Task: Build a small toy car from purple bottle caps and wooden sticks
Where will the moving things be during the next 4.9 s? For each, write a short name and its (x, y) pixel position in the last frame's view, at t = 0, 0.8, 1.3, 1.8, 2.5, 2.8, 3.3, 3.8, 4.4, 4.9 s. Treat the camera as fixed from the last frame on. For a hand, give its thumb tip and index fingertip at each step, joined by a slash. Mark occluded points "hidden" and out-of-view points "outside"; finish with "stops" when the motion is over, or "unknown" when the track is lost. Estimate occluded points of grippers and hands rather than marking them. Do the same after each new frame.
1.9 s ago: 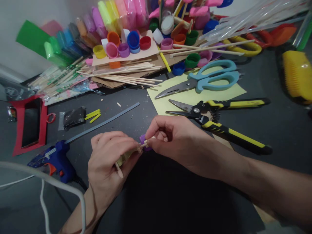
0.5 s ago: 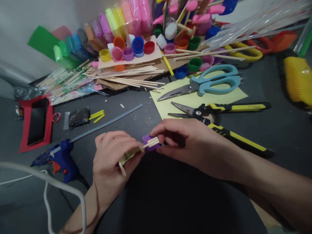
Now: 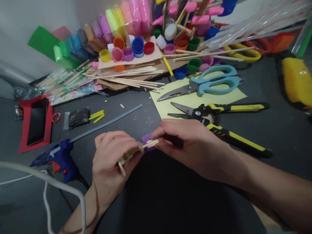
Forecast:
toy car of purple bottle caps and wooden sticks: (135, 151) (134, 151) (134, 150) (134, 147) (135, 146) (135, 147) (135, 146) (136, 144) stops
left hand: (141, 148)/(141, 147) (140, 150)/(136, 137) (128, 158)/(126, 138) (128, 156)/(122, 129) (122, 154)/(124, 141) (122, 153)/(124, 141) (121, 154)/(124, 141) (122, 150)/(123, 135) stops

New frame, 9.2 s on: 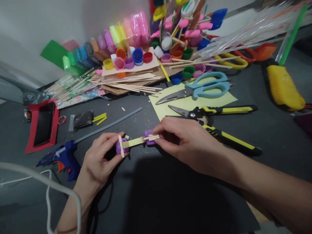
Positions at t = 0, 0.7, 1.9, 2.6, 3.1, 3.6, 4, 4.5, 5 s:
left hand: (127, 149)/(124, 134) (127, 149)/(125, 135) (127, 149)/(125, 135) (99, 161)/(84, 131) (159, 196)/(149, 154) (162, 161)/(134, 134) (163, 159)/(135, 135) stops

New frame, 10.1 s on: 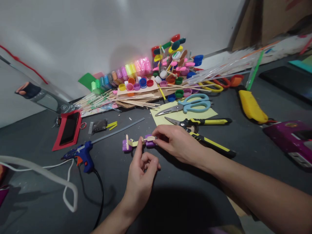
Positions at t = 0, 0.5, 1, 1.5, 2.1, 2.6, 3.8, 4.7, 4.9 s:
right hand: (155, 139)/(155, 141) (155, 138)/(155, 140) (154, 138)/(154, 140) (155, 138)/(154, 140) (155, 137)/(154, 139) (155, 138)/(154, 139) (155, 138)/(154, 139) (155, 138)/(151, 134) (156, 137)/(151, 130)

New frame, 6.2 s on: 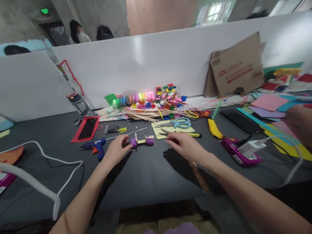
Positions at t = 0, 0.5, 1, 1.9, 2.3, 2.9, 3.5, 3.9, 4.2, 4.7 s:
left hand: (132, 143)/(130, 140) (145, 182)/(141, 201) (169, 158)/(169, 143) (175, 122)/(172, 144) unknown
right hand: (167, 139)/(168, 143) (144, 158)/(145, 160) (177, 152)/(177, 160) (167, 145)/(154, 118) outside/(21, 229) (138, 156)/(141, 153) (149, 125)/(151, 129) (151, 133)/(151, 138) (157, 145)/(151, 138) unknown

